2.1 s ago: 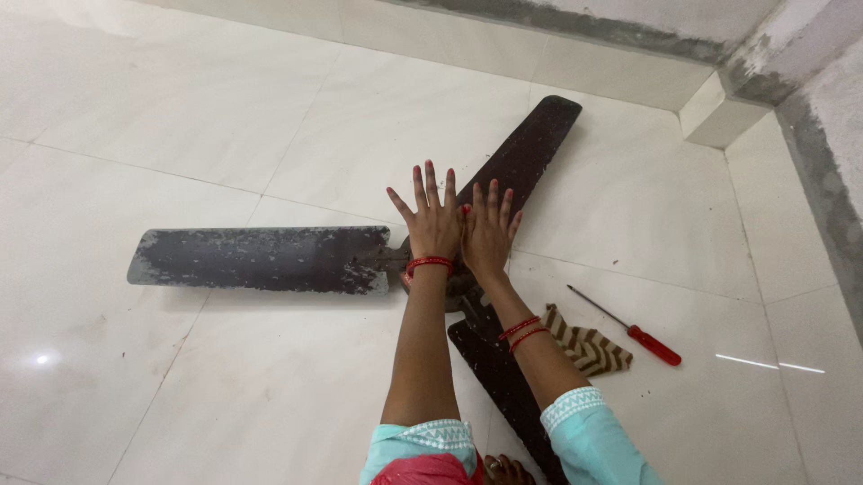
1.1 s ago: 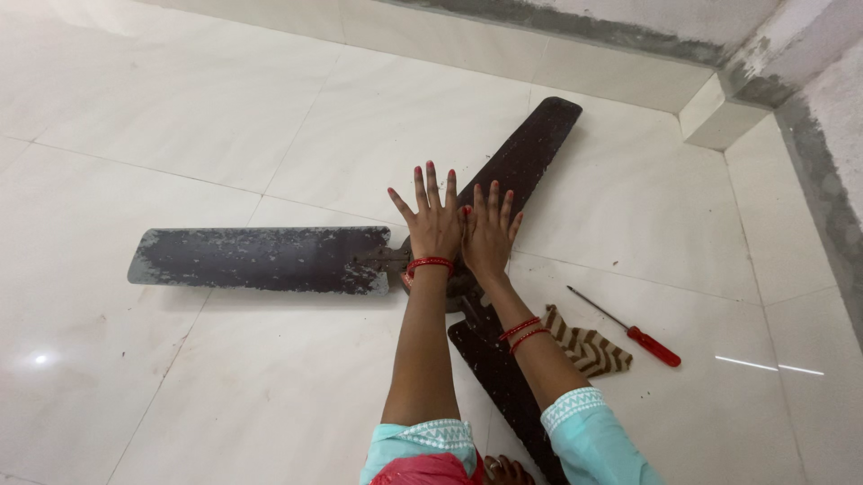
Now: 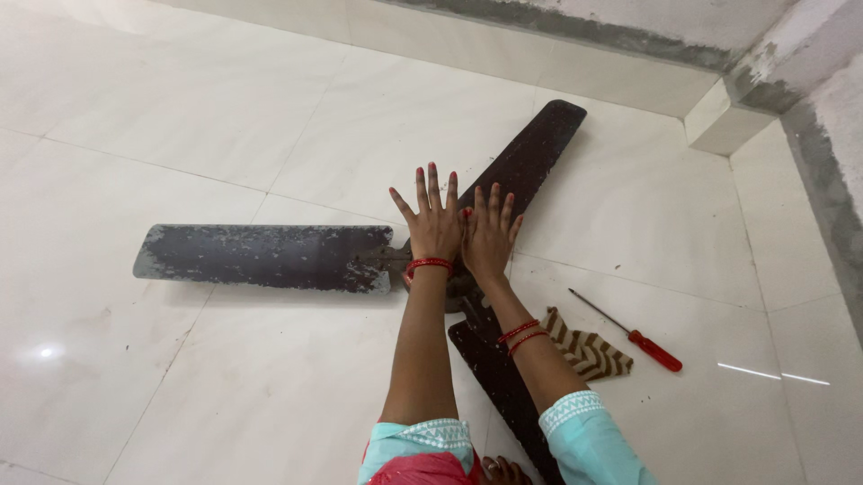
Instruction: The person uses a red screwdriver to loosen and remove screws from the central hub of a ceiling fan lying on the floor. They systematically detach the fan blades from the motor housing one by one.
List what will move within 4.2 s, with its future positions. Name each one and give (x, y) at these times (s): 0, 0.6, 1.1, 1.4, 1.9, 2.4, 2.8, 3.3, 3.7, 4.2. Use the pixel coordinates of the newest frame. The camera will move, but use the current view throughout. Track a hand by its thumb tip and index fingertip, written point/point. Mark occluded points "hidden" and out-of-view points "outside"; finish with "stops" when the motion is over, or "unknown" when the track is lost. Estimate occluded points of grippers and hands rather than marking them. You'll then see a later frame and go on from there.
left hand: (466, 209)/(453, 173) (465, 208)/(452, 173) (464, 230)/(456, 195) (467, 262)/(450, 238) (468, 323)/(452, 300) (463, 340)/(461, 298) (433, 318)/(424, 297) (439, 322)/(443, 291) (464, 322)/(454, 282) (461, 318)/(454, 285)
right hand: (466, 212)/(480, 189) (465, 212)/(478, 190) (451, 243)/(477, 211) (464, 262)/(476, 239) (470, 315)/(483, 288) (475, 328)/(488, 286) (460, 343)/(468, 301) (477, 282)/(480, 275) stops

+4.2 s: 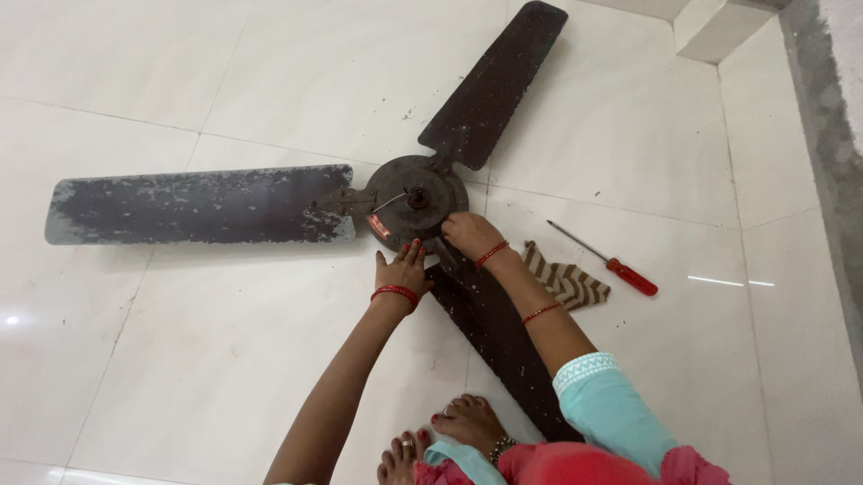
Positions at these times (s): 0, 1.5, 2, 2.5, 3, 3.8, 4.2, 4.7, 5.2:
red-handled screwdriver: (605, 260) (605, 260) (605, 260) (605, 260) (605, 260) (605, 260) (603, 262) (534, 236) (511, 228)
right hand: (447, 236)/(450, 233) (446, 234)/(447, 228) (439, 243)/(445, 227) (446, 228)/(450, 226) (447, 228)/(451, 225) (534, 226)/(561, 212) (604, 266)/(614, 260) (553, 231)/(540, 233) (512, 251)/(515, 230)

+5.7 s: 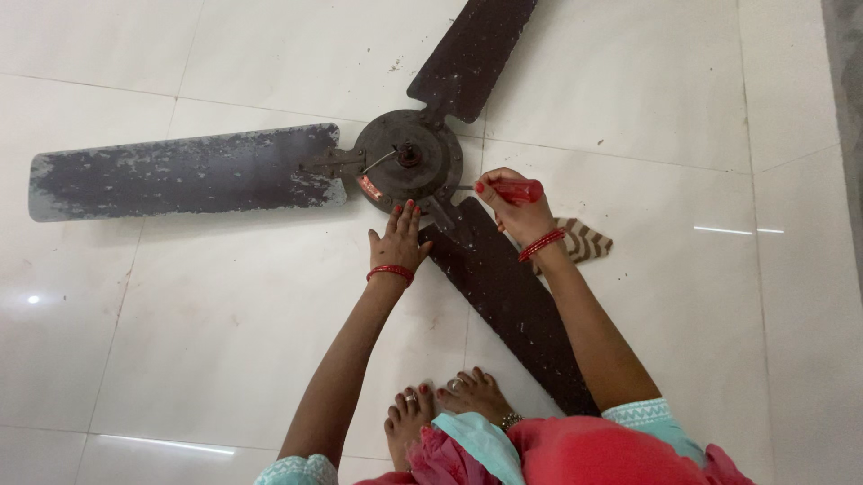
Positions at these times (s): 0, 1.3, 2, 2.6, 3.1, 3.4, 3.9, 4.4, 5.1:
red-handled screwdriver: (488, 189) (487, 184) (484, 184) (487, 171) (487, 166) (487, 166) (489, 165) (472, 171) (470, 154)
right hand: (472, 184)/(477, 193) (470, 180)/(478, 189) (466, 183)/(472, 191) (477, 175)/(492, 159) (481, 170)/(495, 155) (481, 171)/(494, 155) (475, 163)/(501, 158) (463, 188)/(471, 171) (467, 157)/(504, 93)

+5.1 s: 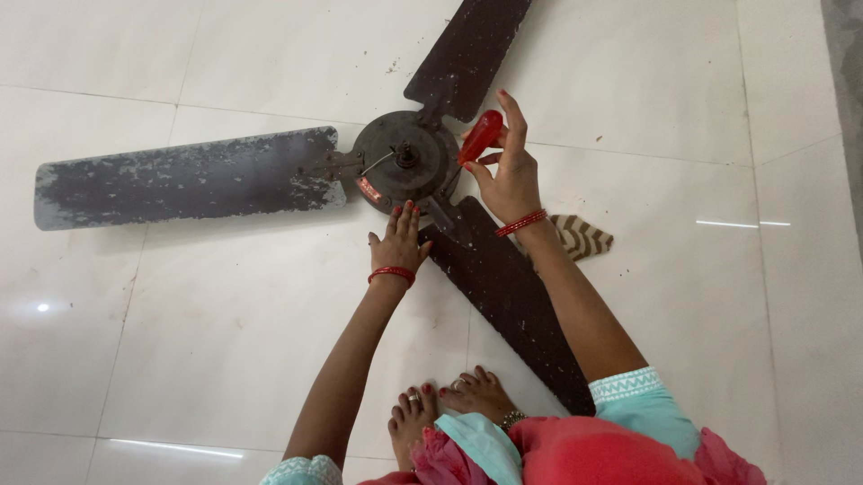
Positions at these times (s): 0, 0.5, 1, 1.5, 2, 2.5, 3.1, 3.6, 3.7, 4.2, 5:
red-handled screwdriver: (465, 158) (460, 161) (459, 160) (457, 153) (458, 153) (448, 156) (448, 156) (441, 156) (442, 156) (441, 162) (451, 156)
right hand: (464, 159)/(499, 95) (453, 140)/(474, 111) (453, 134)/(468, 113) (469, 119)/(458, 99) (476, 114)/(460, 92) (438, 128)/(441, 99) (437, 124)/(440, 118) (428, 129)/(437, 96) (434, 131)/(435, 102) (443, 146)/(420, 138) (446, 132)/(446, 100)

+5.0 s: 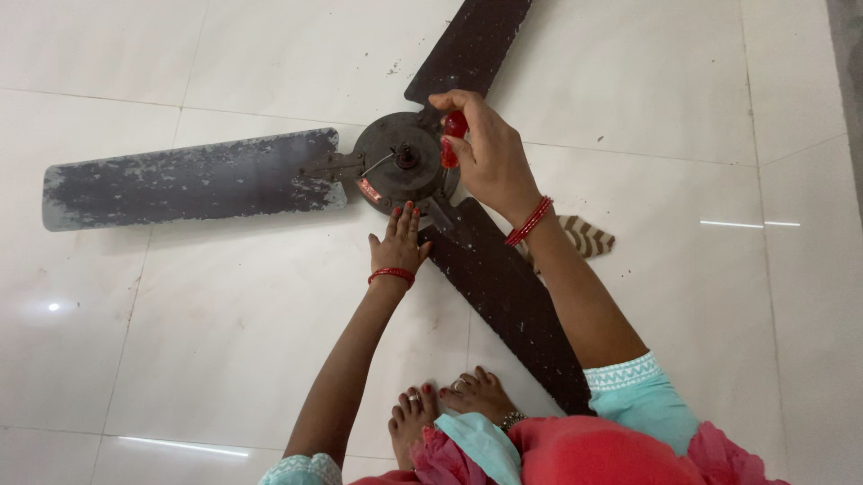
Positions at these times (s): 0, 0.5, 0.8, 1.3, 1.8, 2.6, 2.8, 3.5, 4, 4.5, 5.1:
red-handled screwdriver: (449, 159) (446, 160) (446, 158) (449, 158) (447, 160) (442, 153) (446, 158) (497, 162) (509, 162) stops
right hand: (444, 135)/(443, 104) (450, 135)/(434, 114) (456, 133)/(437, 124) (451, 126)/(437, 111) (431, 139)/(439, 122) (425, 147)/(432, 112) (439, 135)/(440, 106) (481, 193)/(481, 189) (492, 220)/(478, 214) (471, 205)/(469, 203) (437, 194)/(439, 183)

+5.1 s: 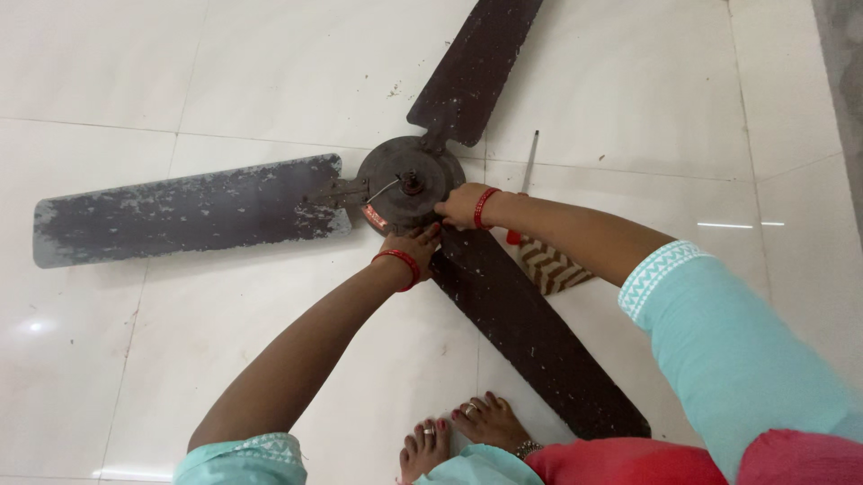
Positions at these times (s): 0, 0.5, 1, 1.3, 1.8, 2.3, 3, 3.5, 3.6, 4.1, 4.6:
red-handled screwdriver: (526, 185) (526, 185) (526, 185) (526, 185) (526, 185) (526, 185) (526, 185) (526, 185) (526, 185) (529, 197) (547, 186)
small metal screw: hidden hidden hidden hidden hidden hidden (446, 216) (457, 211) (488, 206) hidden hidden
right hand: (447, 225)/(449, 213) (453, 221)/(452, 212) (451, 220)/(447, 215) (453, 228)/(461, 214) (455, 229)/(444, 223) (457, 225)/(445, 220) (456, 223)/(450, 216) (457, 215)/(459, 210) (484, 208)/(487, 208) (528, 227)/(522, 211) (533, 187)/(547, 174)

